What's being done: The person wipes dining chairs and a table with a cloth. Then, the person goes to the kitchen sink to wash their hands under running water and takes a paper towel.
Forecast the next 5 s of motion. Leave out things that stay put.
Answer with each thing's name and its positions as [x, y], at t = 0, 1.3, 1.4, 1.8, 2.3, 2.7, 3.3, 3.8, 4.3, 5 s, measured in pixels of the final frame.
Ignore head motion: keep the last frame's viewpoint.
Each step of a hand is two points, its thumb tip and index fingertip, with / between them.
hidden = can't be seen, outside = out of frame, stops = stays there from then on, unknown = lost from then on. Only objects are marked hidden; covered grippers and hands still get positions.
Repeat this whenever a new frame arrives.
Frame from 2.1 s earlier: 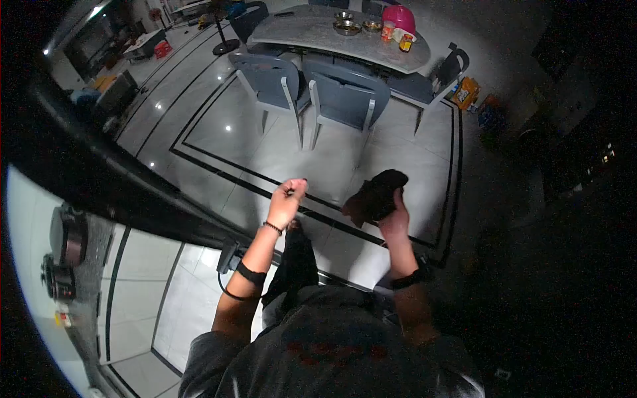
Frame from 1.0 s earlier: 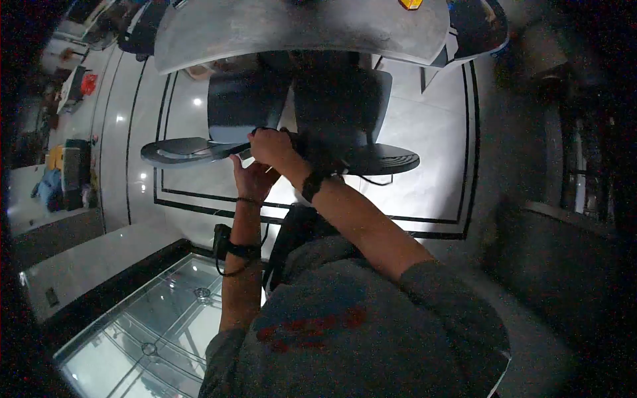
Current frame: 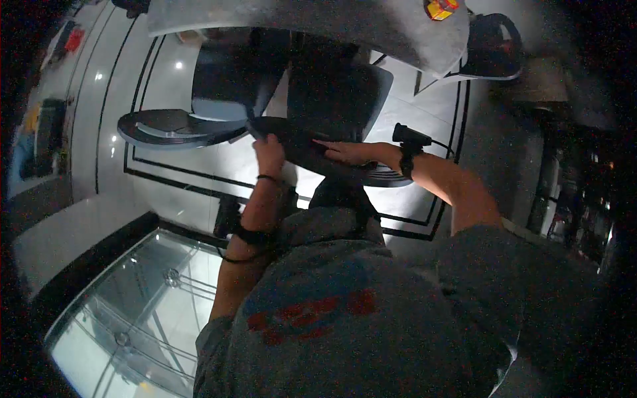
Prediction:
dark brown cloth: [318, 148] [322, 147] [305, 139] [273, 125] [269, 115] [278, 102] [326, 67] [277, 101] [351, 73] [325, 120]
left hand: [274, 140]/[273, 141] [289, 150]/[268, 156] [287, 150]/[268, 156] [288, 151]/[268, 157] [285, 159]/[268, 164] [283, 158]/[266, 167] [283, 158]/[267, 170] [283, 157]/[267, 169] [284, 158]/[268, 165] [287, 152]/[270, 160]
right hand: [332, 154]/[326, 152] [326, 154]/[316, 153] [296, 131]/[284, 134] [279, 131]/[275, 125] [270, 128]/[268, 118] [284, 110]/[277, 106] [331, 78]/[326, 73] [293, 109]/[281, 105] [352, 76]/[351, 66] [343, 131]/[333, 128]

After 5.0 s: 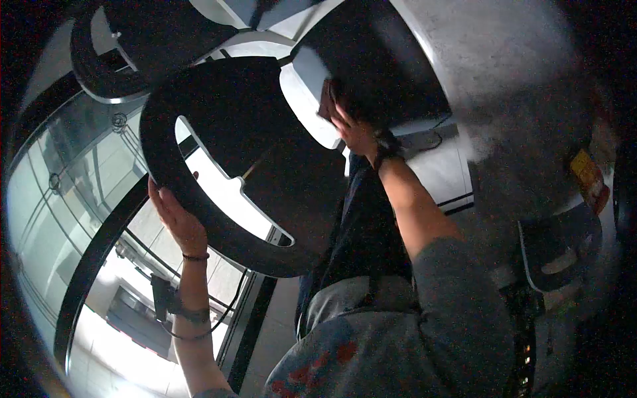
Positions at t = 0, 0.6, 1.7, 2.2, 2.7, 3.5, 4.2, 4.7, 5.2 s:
dark brown cloth: [335, 99] [434, 112] [302, 71] [334, 120] [357, 24] [432, 235] [487, 210] [599, 171] [588, 204]
left hand: [162, 190]/[156, 171] [164, 189]/[156, 172] [162, 190]/[154, 174] [157, 194]/[151, 176] [159, 192]/[153, 174] [164, 187]/[152, 171] [176, 225]/[145, 212] [506, 225]/[520, 182] [495, 220]/[522, 189]
right hand: [342, 130]/[335, 117] [426, 117]/[436, 106] [315, 90]/[308, 82] [336, 135]/[331, 131] [362, 41]/[349, 28] [445, 251]/[446, 240] [477, 221]/[486, 212] [591, 178]/[603, 181] [568, 211]/[578, 210]

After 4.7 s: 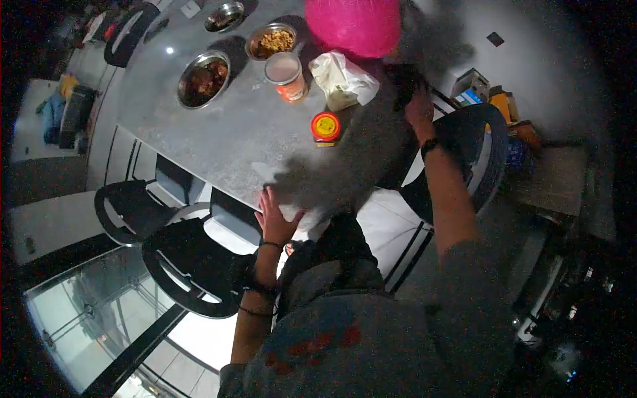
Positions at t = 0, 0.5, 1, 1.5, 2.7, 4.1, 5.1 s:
dark brown cloth: [404, 84] [392, 118] [496, 248] [511, 132] [460, 219] [472, 126] [460, 125]
left hand: [303, 213]/[269, 189] [310, 218]/[278, 190] [398, 255]/[398, 234] [453, 235]/[448, 222] [430, 241]/[450, 223] [433, 235]/[430, 238] [440, 239]/[438, 242]
right hand: [408, 97]/[416, 81] [385, 147]/[393, 133] [478, 248]/[494, 239] [494, 139]/[507, 120] [439, 241]/[439, 231] [477, 123]/[463, 121] [469, 116]/[459, 128]

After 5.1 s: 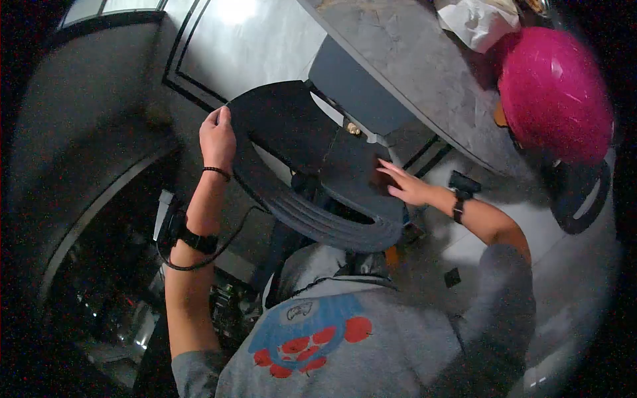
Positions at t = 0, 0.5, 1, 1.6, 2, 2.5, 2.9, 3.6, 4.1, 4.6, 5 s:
dark brown cloth: [382, 173] [291, 76] [380, 180] [311, 155] [345, 175] [355, 106] [374, 64] [380, 124] [388, 102] [371, 122] [359, 137]
left hand: [226, 107]/[226, 109] [225, 103]/[223, 105] [228, 105]/[228, 106] [226, 104]/[225, 106] [225, 107]/[224, 106] [227, 102]/[226, 102] [229, 104]/[229, 105] [234, 102]/[232, 102] [232, 104]/[233, 103] [219, 115]/[223, 113] [223, 130]/[226, 126]
right hand: [390, 190]/[379, 170] [292, 85]/[295, 69] [392, 198]/[373, 177] [326, 176]/[305, 156] [356, 192]/[338, 168] [362, 101]/[364, 97] [371, 70]/[377, 57] [394, 125]/[386, 121] [398, 112]/[392, 103] [421, 109]/[414, 98] [380, 138]/[368, 134]

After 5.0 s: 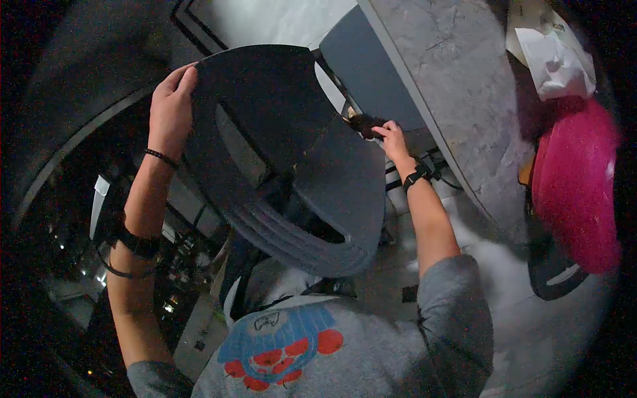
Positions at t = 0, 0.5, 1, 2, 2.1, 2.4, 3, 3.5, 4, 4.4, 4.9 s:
dark brown cloth: [365, 125] [378, 158] [366, 237] [385, 234] [388, 216] [392, 152] [387, 175] [281, 112] [284, 119] [350, 238] [165, 47]
left hand: [193, 68]/[201, 65] [223, 128]/[226, 120] [179, 65]/[184, 67] [178, 66]/[188, 69] [172, 98]/[175, 90] [170, 105]/[169, 92] [169, 108]/[168, 95] [193, 65]/[196, 70] [202, 45]/[212, 45] [206, 67]/[227, 61] [201, 187]/[202, 188]
right hand: [389, 133]/[377, 125] [395, 171]/[391, 165] [376, 268]/[369, 262] [390, 253]/[396, 240] [394, 235]/[400, 222] [399, 162]/[400, 163] [389, 198]/[393, 186] [284, 149]/[271, 121] [303, 134]/[292, 108] [343, 268]/[367, 260] [162, 56]/[170, 46]

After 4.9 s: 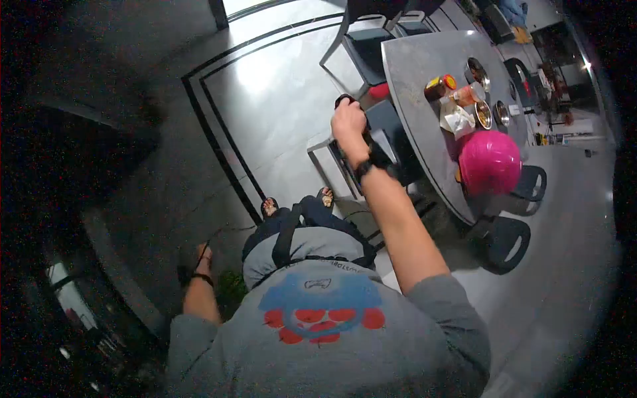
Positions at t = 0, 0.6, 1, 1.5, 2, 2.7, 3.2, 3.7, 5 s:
dark brown cloth: [346, 103] [369, 161] [402, 228] [408, 241] [384, 242] [393, 259] [380, 227] [374, 244] [355, 217]
left hand: [210, 248]/[207, 250] [237, 188]/[232, 182] [363, 194]/[380, 171] [373, 223]/[378, 207] [372, 225]/[377, 207] [375, 217]/[376, 208] [375, 223]/[379, 216] [376, 226]/[380, 220] [378, 217]/[380, 212]
right hand: [342, 107]/[349, 105] [373, 188]/[375, 176] [405, 228]/[406, 228] [413, 249]/[410, 252] [385, 230]/[374, 226] [396, 237]/[402, 247] [395, 233]/[395, 225] [364, 215]/[372, 224] [349, 186]/[361, 196]

